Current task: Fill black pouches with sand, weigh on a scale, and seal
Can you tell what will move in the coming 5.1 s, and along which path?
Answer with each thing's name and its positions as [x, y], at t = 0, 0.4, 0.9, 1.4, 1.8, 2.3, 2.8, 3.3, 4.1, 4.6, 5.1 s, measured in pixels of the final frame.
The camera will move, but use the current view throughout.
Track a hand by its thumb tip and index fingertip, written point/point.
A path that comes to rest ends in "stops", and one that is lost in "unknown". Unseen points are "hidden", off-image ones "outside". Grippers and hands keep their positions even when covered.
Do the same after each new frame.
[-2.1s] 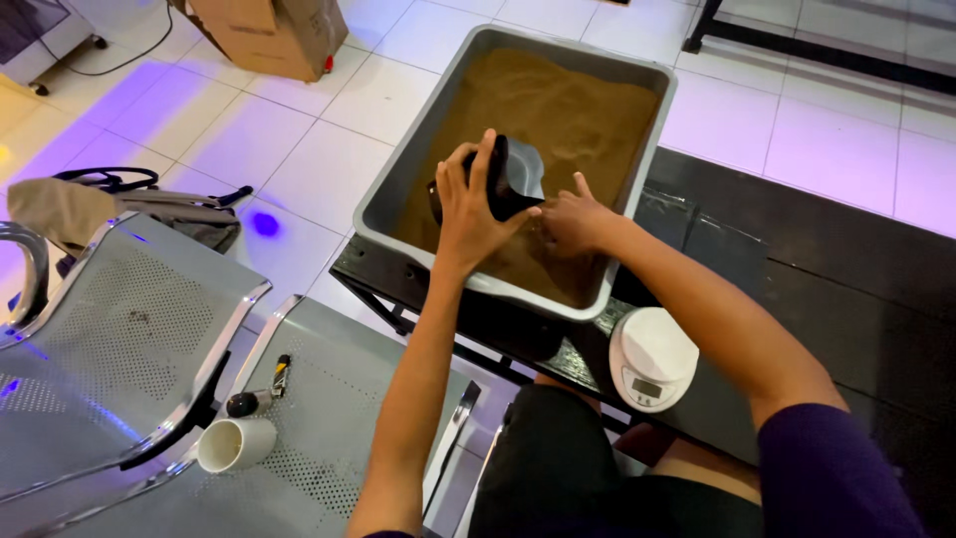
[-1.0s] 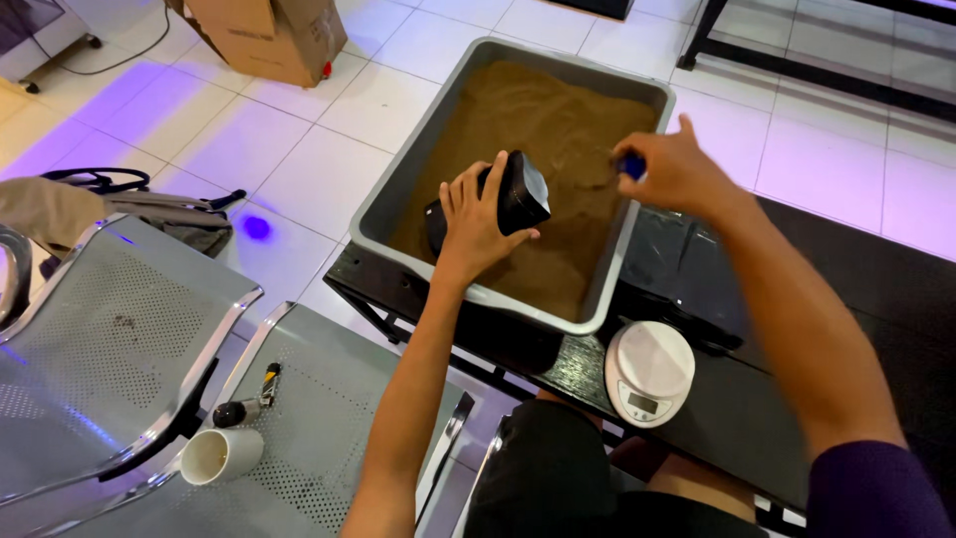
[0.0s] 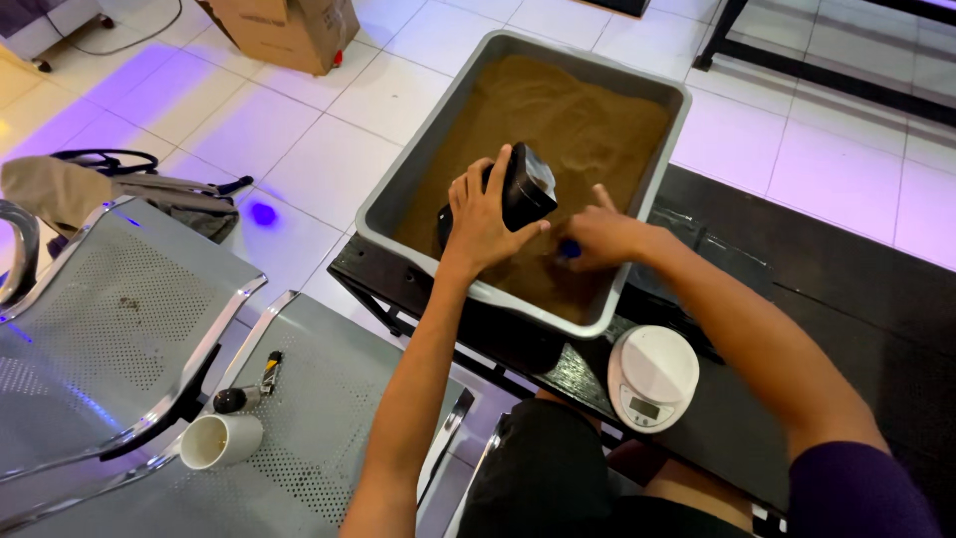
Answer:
clear bottle scoop with blue cap: [559, 251] [551, 266] [626, 154] [589, 140] [604, 148] [621, 157] [560, 159] [574, 152] [596, 140] [587, 131] [544, 239]
left hand: [549, 230]/[507, 146] [543, 216]/[494, 137] [549, 229]/[511, 149] [546, 220]/[508, 147] [545, 215]/[494, 136] [548, 228]/[505, 144] [548, 221]/[508, 145] [545, 216]/[495, 136] [549, 223]/[503, 142] [544, 220]/[496, 141] [542, 212]/[490, 135]
right hand: [569, 273]/[563, 256] [557, 289]/[568, 268] [644, 171]/[639, 149] [616, 147]/[609, 122] [542, 265]/[548, 241] [629, 171]/[629, 144] [592, 159]/[578, 149] [536, 266]/[541, 246] [616, 158]/[612, 124] [617, 136]/[610, 116] [555, 251]/[562, 239]

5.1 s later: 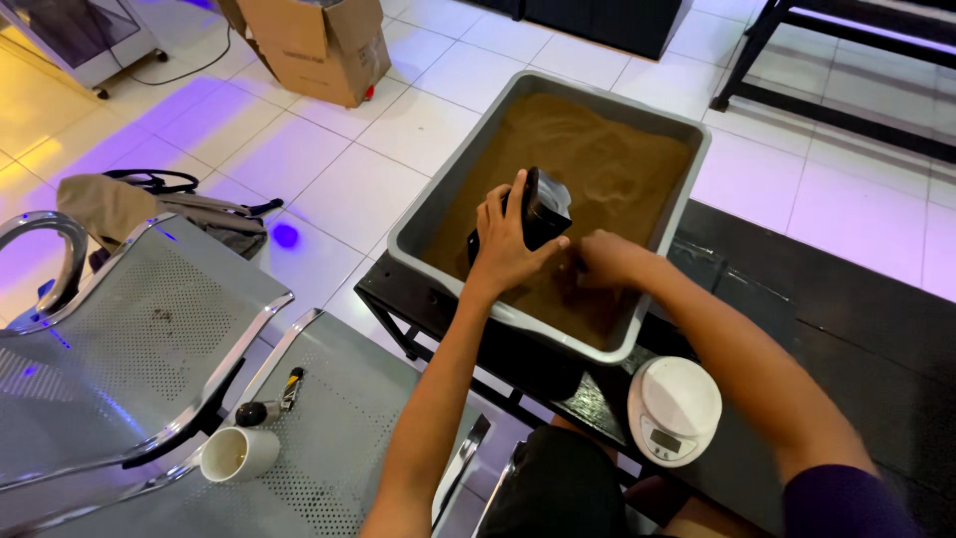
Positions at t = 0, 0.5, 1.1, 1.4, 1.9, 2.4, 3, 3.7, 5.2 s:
black stand-up pouch: [535, 214] [539, 218] [538, 219] [536, 214] [537, 216] [537, 221] [532, 210] [831, 329] [856, 461]
clear bottle scoop with blue cap: [569, 269] [639, 177] [613, 165] [558, 287] [609, 223] [564, 186] [562, 276] [555, 272] [555, 272]
left hand: [568, 243]/[521, 170] [570, 251]/[527, 176] [569, 252]/[526, 176] [567, 245]/[521, 170] [568, 245]/[525, 173] [568, 250]/[524, 175] [567, 233]/[506, 161] [880, 399]/[820, 269] [807, 435]/[820, 428]
right hand: [577, 282]/[584, 271] [653, 196]/[650, 169] [644, 180]/[630, 154] [558, 304]/[567, 293] [616, 236]/[613, 216] [595, 196]/[584, 177] [563, 272]/[566, 244] [815, 370]/[821, 372] [846, 488]/[857, 488]

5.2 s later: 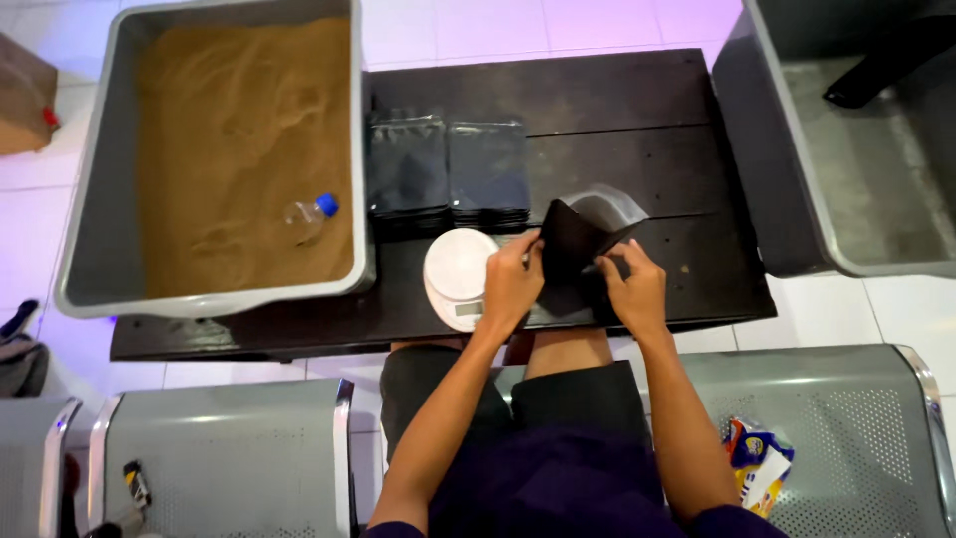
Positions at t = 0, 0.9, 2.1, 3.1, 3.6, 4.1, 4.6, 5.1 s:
black stand-up pouch: [586, 239] [450, 252] [450, 252] [390, 233] [350, 226] [360, 223] [421, 232] [458, 258]
left hand: [542, 242]/[546, 231] [396, 283]/[401, 274] [400, 283]/[393, 263] [385, 260]/[387, 255] [366, 249]/[369, 251] [363, 255]/[371, 254] [394, 260]/[393, 255] [392, 278]/[391, 261]
right hand: [599, 261]/[604, 257] [530, 261]/[523, 257] [500, 271]/[499, 262] [436, 299]/[462, 235] [396, 272]/[395, 198] [415, 285]/[428, 214] [471, 268]/[471, 263] [492, 275]/[492, 263]

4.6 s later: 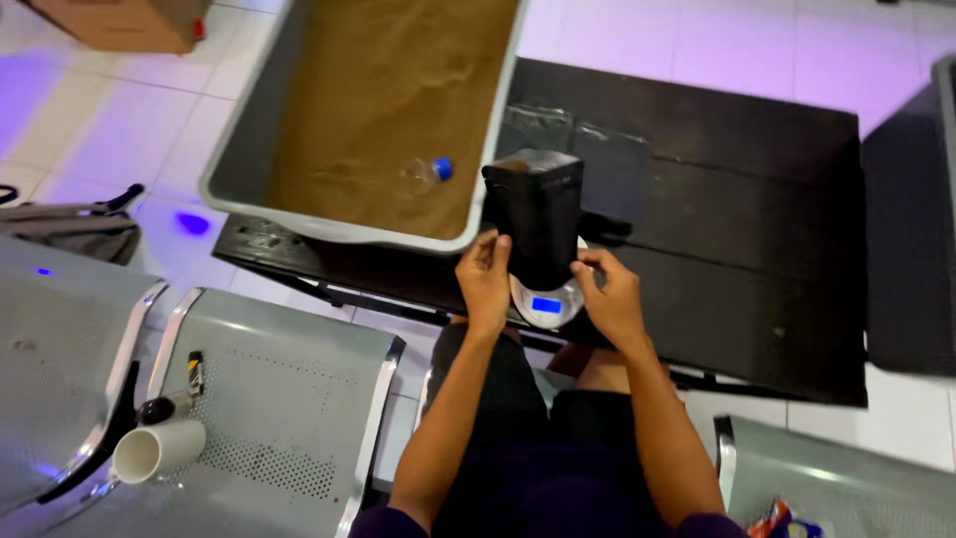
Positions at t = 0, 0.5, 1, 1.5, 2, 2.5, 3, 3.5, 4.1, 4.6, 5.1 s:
black stand-up pouch: [536, 217] [562, 252] [562, 252] [562, 252] [553, 239] [500, 182] [496, 177] [548, 217] [566, 245] stops
left hand: [503, 236]/[502, 231] [501, 252]/[504, 236] [488, 249]/[495, 240] [502, 255]/[500, 238] [520, 246]/[521, 243] [502, 220]/[505, 220] [492, 211]/[496, 212] [513, 236]/[513, 230] [487, 245]/[499, 236] [500, 246]/[509, 237] [515, 250]/[515, 232]
right hand: [576, 265]/[577, 260] [595, 277]/[597, 265] [626, 275]/[624, 268] [617, 278]/[615, 270] [588, 263]/[592, 263] [532, 244]/[578, 181] [533, 241]/[565, 192] [579, 252]/[582, 250] [633, 263]/[625, 253] [628, 264]/[620, 257] [611, 265]/[610, 255]

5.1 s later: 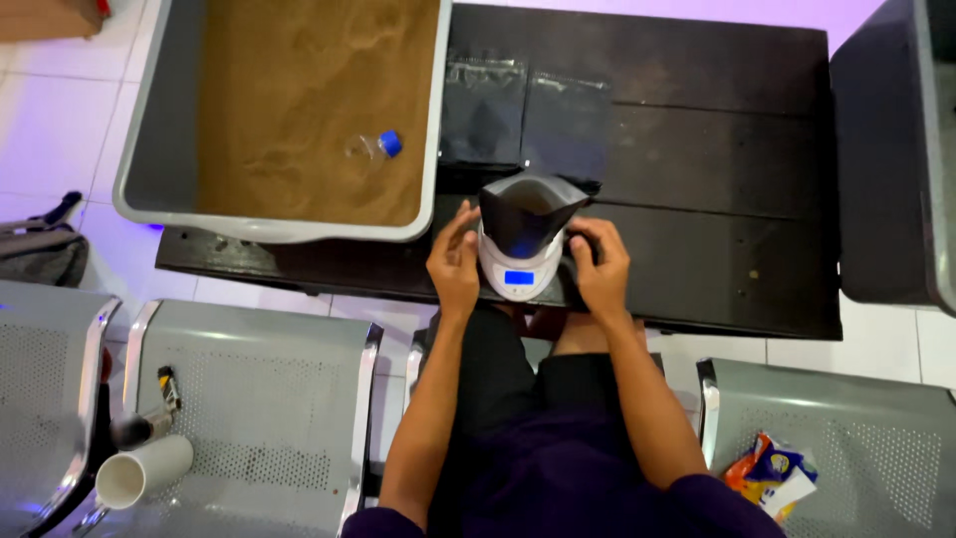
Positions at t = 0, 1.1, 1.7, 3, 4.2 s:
black stand-up pouch: [527, 215] [666, 247] [661, 253] [666, 262] outside
left hand: [472, 230]/[470, 211] [644, 223]/[647, 219] [660, 248]/[668, 230] [674, 250]/[693, 237] outside
right hand: [575, 233]/[573, 223] [711, 244]/[710, 238] [670, 250]/[682, 234] [699, 257]/[702, 250] outside

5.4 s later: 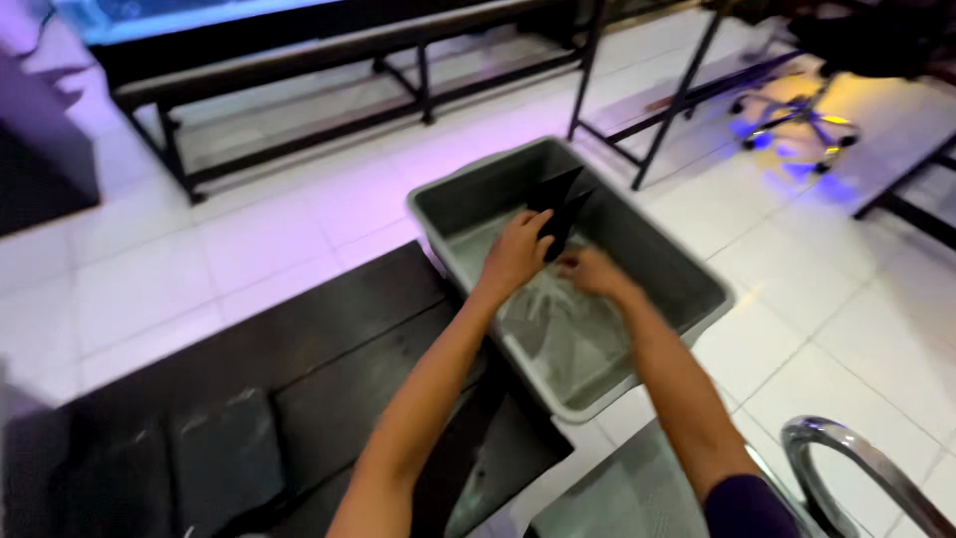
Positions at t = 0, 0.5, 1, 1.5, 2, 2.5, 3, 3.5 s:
black stand-up pouch: [562, 224] [522, 249] stops
black stand-up pouch: [227, 456] [227, 456] [227, 456] [178, 448] [290, 513] outside outside outside
left hand: [550, 237]/[550, 209] [324, 512]/[322, 486] outside outside outside outside outside outside
right hand: [555, 269]/[554, 262] [323, 442]/[313, 419] [210, 523]/[202, 497] [182, 471]/[193, 467] [342, 454]/[342, 480] outside outside outside

